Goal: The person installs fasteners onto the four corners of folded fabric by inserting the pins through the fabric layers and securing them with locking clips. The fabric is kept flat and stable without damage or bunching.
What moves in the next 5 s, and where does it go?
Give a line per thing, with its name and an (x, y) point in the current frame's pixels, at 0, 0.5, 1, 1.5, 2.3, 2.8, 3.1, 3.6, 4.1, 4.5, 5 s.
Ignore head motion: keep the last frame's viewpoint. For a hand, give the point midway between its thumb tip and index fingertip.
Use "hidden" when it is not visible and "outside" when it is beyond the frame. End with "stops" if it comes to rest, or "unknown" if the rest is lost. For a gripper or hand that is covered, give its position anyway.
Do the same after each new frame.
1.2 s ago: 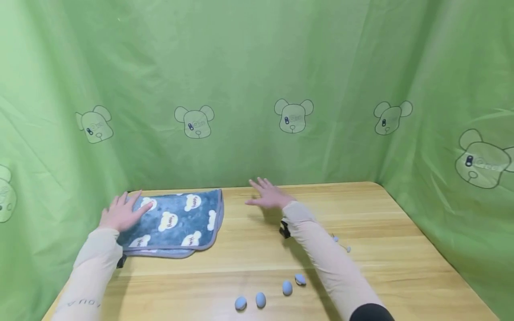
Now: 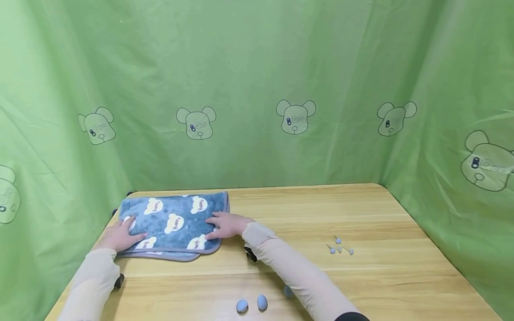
folded blue bear-print blanket: (172, 226) (190, 226) (215, 227) (242, 230) (257, 232) stops
small blue-headed pin: (338, 241) (338, 241) (338, 241) (338, 241) (338, 241) (338, 241) (338, 241) (338, 242) (327, 227) (307, 223) (291, 233)
left hand: (155, 224) (174, 224) (198, 227) (222, 231) (240, 225) (279, 243) (293, 255) (295, 254) (299, 238) (290, 224) (291, 222)
right hand: (219, 227) (238, 231) (265, 232) (294, 234) (323, 219) (347, 235) (350, 241) (349, 242) (337, 227) (317, 222) (303, 232)

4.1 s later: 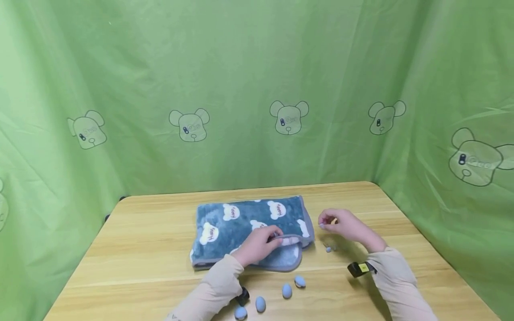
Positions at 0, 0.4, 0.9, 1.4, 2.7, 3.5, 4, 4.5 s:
blue oval locking clip: (300, 282) (300, 282) (300, 282) (300, 282) (300, 282) (301, 282) (302, 283) (296, 260)
small blue-headed pin: (322, 226) (303, 222) (287, 233) (286, 231) hidden hidden hidden hidden
left hand: (296, 237) (286, 224) (287, 222) (291, 225) (298, 233) (318, 282) (316, 285) (311, 260)
right hand: (332, 225) (313, 221) (299, 231) stops

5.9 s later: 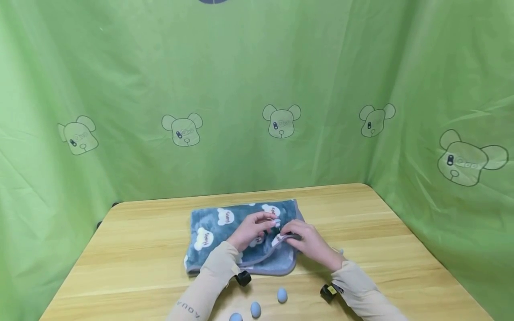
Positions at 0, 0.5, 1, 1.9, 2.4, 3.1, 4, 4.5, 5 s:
left hand: (289, 220) (289, 220) (290, 223) (291, 221) (293, 236) (270, 208) (238, 202) (274, 246) (287, 271)
right hand: (294, 236) (294, 236) (295, 235) (296, 233) (297, 234) (313, 211) (327, 206) (333, 242) (333, 253)

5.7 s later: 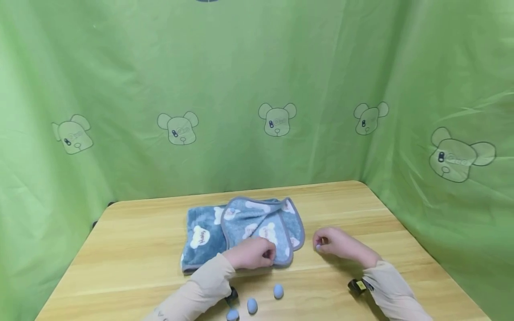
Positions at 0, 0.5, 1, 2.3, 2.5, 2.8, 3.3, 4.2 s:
small blue-headed pin: (319, 246) (293, 232) (267, 232) hidden hidden hidden hidden hidden
left hand: (283, 260) (274, 221) (269, 214) (278, 223) (279, 225) (278, 225) (290, 258) (294, 294)
right hand: (328, 246) (303, 231) (278, 229) (279, 223) (281, 224) stops

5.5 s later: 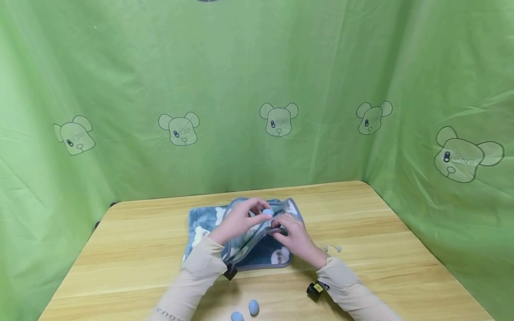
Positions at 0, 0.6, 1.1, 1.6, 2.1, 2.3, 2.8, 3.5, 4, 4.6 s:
blue oval locking clip: (267, 213) (265, 214) (266, 215) (267, 214) (267, 215) (267, 216) (266, 218) (265, 221) stops
left hand: (283, 212) (279, 211) (282, 212) (281, 212) (281, 213) (281, 214) (281, 217) (281, 219) (279, 222) (278, 229)

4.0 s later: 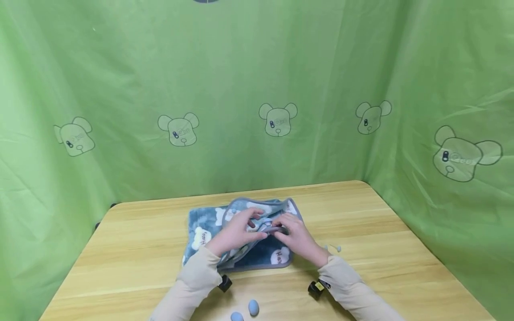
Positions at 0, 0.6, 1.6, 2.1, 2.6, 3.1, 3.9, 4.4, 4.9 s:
small blue-headed pin: (326, 248) (326, 248) (326, 248) (326, 248) (326, 250) (324, 251) (322, 250) (299, 234) (268, 238)
left hand: (278, 222) (278, 229) (238, 215) (236, 212) (268, 229) (282, 260) (282, 256) (276, 232) (271, 221)
right hand: (284, 228) (283, 228) (330, 222) (338, 244) (337, 249) (334, 251) (332, 249) (309, 233) (279, 236)

